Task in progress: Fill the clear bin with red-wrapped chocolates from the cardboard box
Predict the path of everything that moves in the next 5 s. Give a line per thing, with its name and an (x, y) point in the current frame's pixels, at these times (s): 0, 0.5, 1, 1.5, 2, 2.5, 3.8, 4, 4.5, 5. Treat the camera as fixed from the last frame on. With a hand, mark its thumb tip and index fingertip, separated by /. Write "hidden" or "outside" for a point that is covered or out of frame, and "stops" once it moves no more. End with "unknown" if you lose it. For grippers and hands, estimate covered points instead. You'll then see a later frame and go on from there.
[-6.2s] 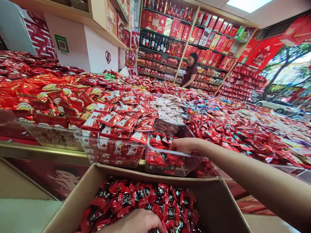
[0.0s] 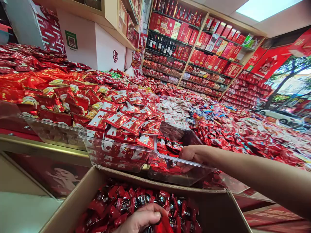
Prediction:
small bunch of red-and-black wrapped chocolates: (161, 224) (160, 224) (160, 225) (156, 215) (171, 217) (169, 225) hidden hidden hidden hidden
left hand: (159, 216)/(165, 215) (159, 217)/(165, 215) (157, 216)/(163, 215) (156, 215)/(162, 200) (170, 225)/(176, 222) (165, 214)/(167, 210) (168, 225)/(165, 218) (166, 225)/(164, 218) (166, 228)/(164, 222) (166, 229)/(165, 222)
right hand: (179, 166)/(177, 166) (178, 168)/(177, 170) (176, 178)/(178, 177) (189, 148)/(185, 148) (175, 206)/(176, 212) (182, 232)/outside (191, 148)/(184, 152) (185, 152)/(180, 158) (178, 153)/(177, 156) (178, 153)/(178, 153)

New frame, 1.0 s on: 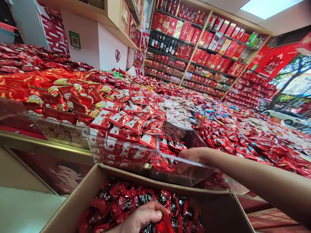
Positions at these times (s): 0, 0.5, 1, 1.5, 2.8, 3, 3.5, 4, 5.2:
small bunch of red-and-black wrapped chocolates: (163, 224) (159, 213) (173, 217) (172, 224) hidden hidden hidden hidden hidden
left hand: (159, 215)/(165, 214) (158, 214)/(164, 199) (173, 224)/(178, 221) (168, 213)/(169, 209) (171, 224)/(167, 217) (169, 224)/(166, 217) (169, 227)/(167, 220) (168, 228)/(167, 221) (171, 232)/(168, 206)
right hand: (179, 178)/(180, 176) (192, 147)/(188, 148) (178, 205)/(179, 211) (185, 232)/outside (194, 148)/(187, 152) (188, 152)/(182, 157) (180, 153)/(179, 156) (180, 153)/(180, 152) outside/(174, 209)

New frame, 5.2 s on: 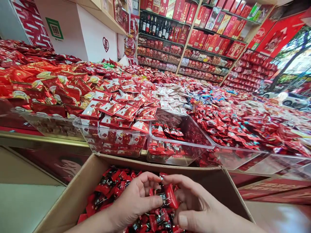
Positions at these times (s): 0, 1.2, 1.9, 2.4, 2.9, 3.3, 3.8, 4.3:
small stack of red-and-black wrapped chocolates: (167, 195) (162, 133) hidden hidden hidden hidden hidden hidden
few red-and-black wrapped chocolates: hidden hidden hidden hidden hidden (153, 185) (167, 195) (164, 206)
right hand: (176, 220)/(165, 184) (166, 134)/(165, 137) (181, 153)/(179, 156) (180, 135)/(177, 137) outside (183, 228)/(184, 229) (178, 198)/(181, 206) (171, 227)/(163, 199)

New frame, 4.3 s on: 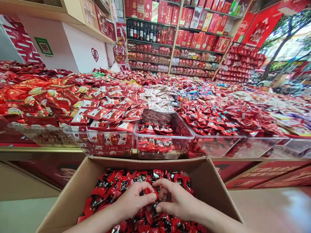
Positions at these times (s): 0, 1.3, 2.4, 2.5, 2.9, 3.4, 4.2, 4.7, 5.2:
small bunch of red-and-black wrapped chocolates: hidden hidden (145, 177) (147, 175) (150, 182) (150, 189) hidden hidden hidden
left hand: (158, 196)/(155, 200) (150, 188)/(150, 188) (146, 180)/(150, 173) (146, 180)/(151, 174) (153, 192)/(156, 192) (152, 193)/(148, 194) (149, 183)/(147, 190) (149, 187)/(147, 193) (148, 190)/(147, 194)
right hand: (158, 212)/(153, 190) (165, 148)/(164, 144) (163, 126)/(158, 126) (163, 147)/(157, 149) (153, 178)/(154, 183) (157, 200)/(153, 191) (173, 143)/(173, 141) (173, 151)/(174, 151) (170, 151)/(172, 152)

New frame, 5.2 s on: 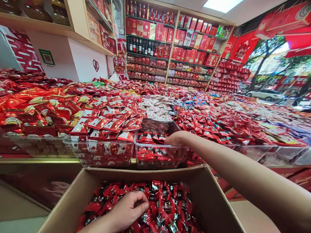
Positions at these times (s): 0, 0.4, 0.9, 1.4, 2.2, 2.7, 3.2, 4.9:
red-and-black wrapped chocolate: hidden hidden hidden hidden (141, 186) (150, 134) hidden hidden
left hand: (148, 204)/(146, 209) (147, 208)/(147, 211) (146, 212)/(147, 215) (139, 222)/(147, 208) (142, 184)/(145, 179) (155, 133)/(153, 121) (168, 137)/(169, 136) (173, 135)/(170, 142)

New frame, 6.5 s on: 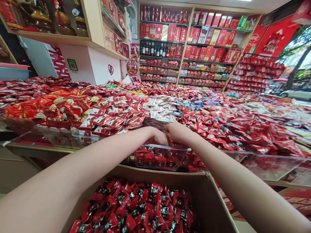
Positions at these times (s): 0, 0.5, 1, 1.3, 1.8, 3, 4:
right hand: (169, 133)/(169, 135) (181, 135)/(179, 135) (209, 190)/(205, 183) (207, 194)/(202, 189) (204, 194)/(199, 194) (197, 197)/(198, 204) (186, 215)/(181, 201)

